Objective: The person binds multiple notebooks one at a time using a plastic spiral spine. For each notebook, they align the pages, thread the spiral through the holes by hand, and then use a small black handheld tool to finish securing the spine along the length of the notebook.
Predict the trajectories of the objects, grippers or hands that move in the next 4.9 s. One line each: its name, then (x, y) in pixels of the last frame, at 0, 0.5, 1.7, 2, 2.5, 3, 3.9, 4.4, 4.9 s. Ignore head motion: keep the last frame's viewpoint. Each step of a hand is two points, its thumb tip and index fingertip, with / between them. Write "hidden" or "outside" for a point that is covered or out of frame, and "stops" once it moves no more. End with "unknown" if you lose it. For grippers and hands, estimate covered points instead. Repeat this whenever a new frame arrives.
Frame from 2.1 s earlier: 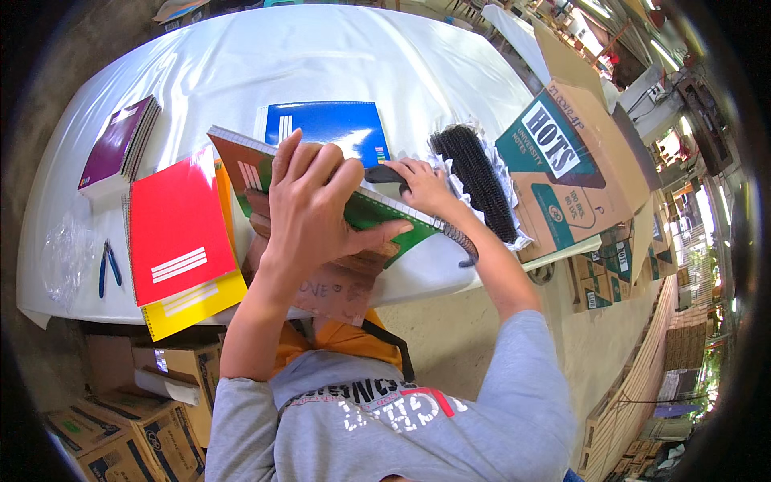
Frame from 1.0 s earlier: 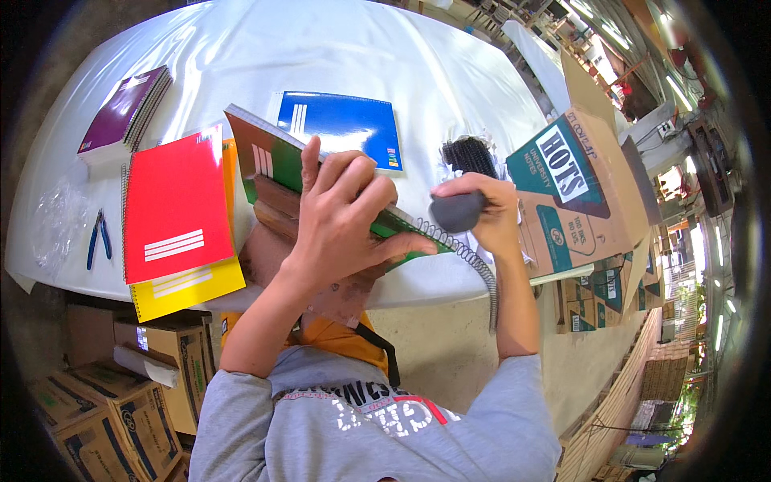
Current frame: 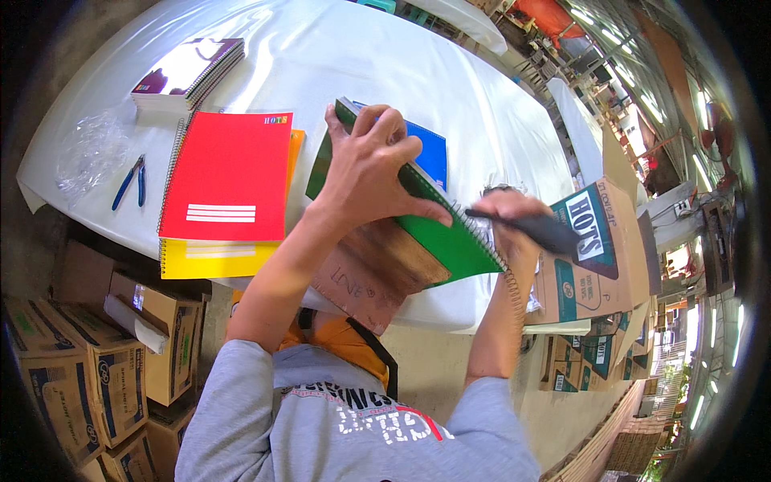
green notebook: (422, 223) (422, 220) (407, 215) (404, 205) (397, 203) (426, 181) (408, 191) (415, 218) (373, 222)
black spiral coil: (492, 253) (471, 222) (440, 207) (420, 185) (419, 193) (449, 137) (309, 183) (340, 214) (317, 215)
black handheld tool: (538, 229) (479, 196) (411, 139) (426, 127) (402, 116) hidden hidden (436, 201) (436, 201)
left hand: (437, 221)/(405, 160) (429, 196)/(395, 139) (389, 177)/(341, 118) (391, 178)/(341, 119) (381, 178)/(335, 115) (369, 54)/(332, 84) (311, 68)/(334, 76) (302, 102)/(319, 108) (286, 101)/(296, 108)
right hand: (483, 212)/(482, 202) (474, 181)/(465, 167) (410, 150)/(401, 135) (405, 137)/(402, 123) (398, 132)/(398, 119) (453, 223)/(461, 202) (481, 207)/(501, 166) (475, 275)/(517, 222) (437, 293)/(477, 224)

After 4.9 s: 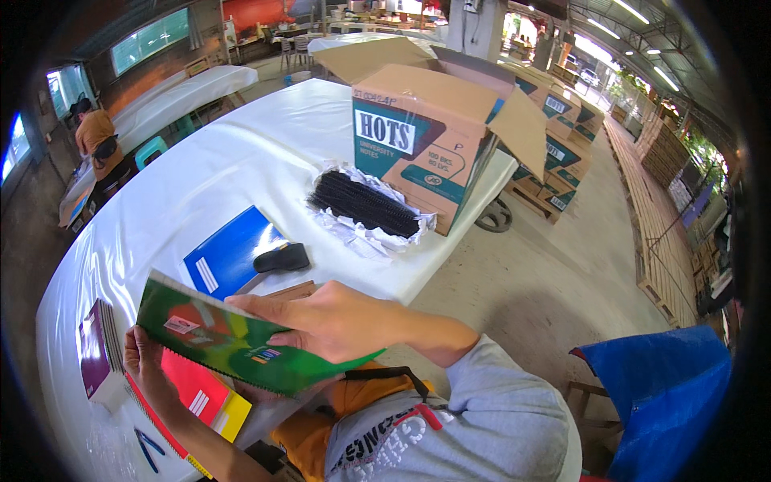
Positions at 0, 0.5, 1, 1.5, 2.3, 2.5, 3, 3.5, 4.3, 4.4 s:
green notebook: (235, 337) (159, 345) (174, 400) (190, 393) (178, 393) stops
black spiral coil: (211, 368) (165, 447) (150, 426) (162, 420) stops
dark blue notebook: (235, 253) (235, 253) (235, 253) (235, 253) (219, 268) (232, 259) (233, 242) (232, 223) (229, 239) (228, 240)
wooden stand: (289, 293) (289, 293) (289, 293) (267, 348) (291, 324) stops
left hand: (136, 331)/(145, 326) (80, 416)/(81, 401) (189, 476)/(163, 464) (207, 448)/(179, 451) (215, 274)/(181, 286) (224, 272)/(193, 272) (193, 254)/(194, 251) (180, 231)/(201, 222) (192, 255)/(163, 248) (191, 257)/(161, 251)
right hand: (285, 345)/(236, 295) (153, 329)/(123, 276) (211, 336)/(197, 349) (294, 303)/(255, 298) (262, 222)/(269, 221) (271, 222)/(277, 225) (285, 212)/(282, 209) (287, 208)/(284, 208) (284, 217)/(281, 215) (284, 216)/(281, 213)

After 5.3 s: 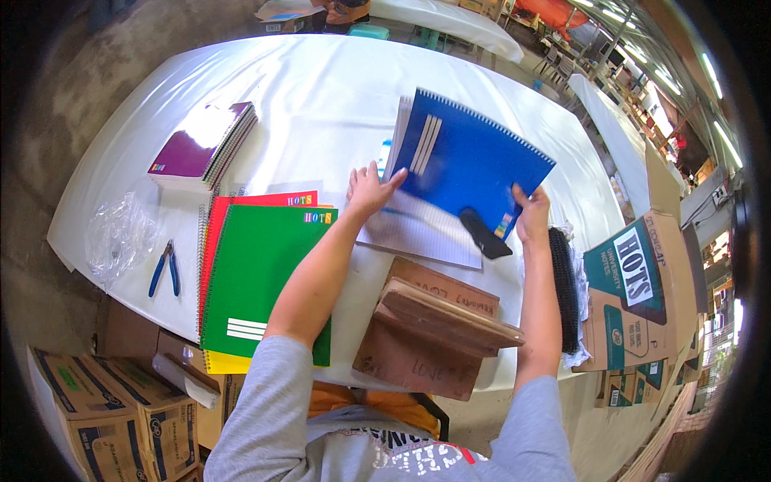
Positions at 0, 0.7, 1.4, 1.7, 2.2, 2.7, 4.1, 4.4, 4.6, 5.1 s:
dark blue notebook: (470, 163) (438, 154) (495, 103) (505, 267) (462, 313) (493, 174) (487, 296) (480, 291) (468, 287) (466, 296)
left hand: (403, 171)/(370, 162) (391, 158)/(372, 144) (407, 137)/(384, 118) (389, 316)/(364, 280) (368, 348)/(363, 333) (384, 251)/(371, 222) (388, 224)/(371, 206) (438, 251)/(402, 229) (415, 247)/(386, 234) (405, 233)/(370, 192)
right hand: (511, 187)/(514, 178) (475, 188)/(480, 174) (558, 176)/(566, 159) (562, 353)/(583, 316) (488, 366)/(506, 349) (578, 289)/(586, 271) (531, 331)/(587, 290) (519, 326)/(534, 304) (515, 331)/(527, 309) (549, 333)/(579, 302)

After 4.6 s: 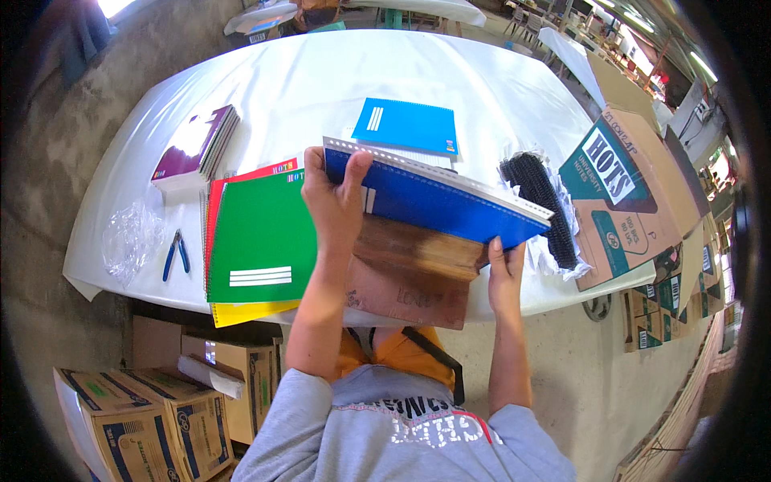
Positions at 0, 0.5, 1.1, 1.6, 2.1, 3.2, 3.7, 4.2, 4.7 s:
dark blue notebook: (434, 200) (426, 200) (428, 207) (433, 196) (443, 205) (413, 204) (411, 200) (473, 227) (435, 220)
left hand: (361, 154)/(343, 158) (344, 138)/(324, 128) (355, 149)/(354, 163) (374, 174)/(359, 165) (381, 225)/(357, 209) (372, 166)/(363, 162) (343, 140)/(360, 147) (359, 157)/(367, 173) (368, 200)/(359, 184)
right hand: (494, 239)/(504, 220) (508, 210)/(528, 174) (498, 233)/(527, 185) (508, 214)/(528, 193) (484, 257)/(507, 228) (436, 205)/(427, 152) (415, 217)/(422, 144) (389, 201)/(373, 171) (519, 257)/(536, 202)

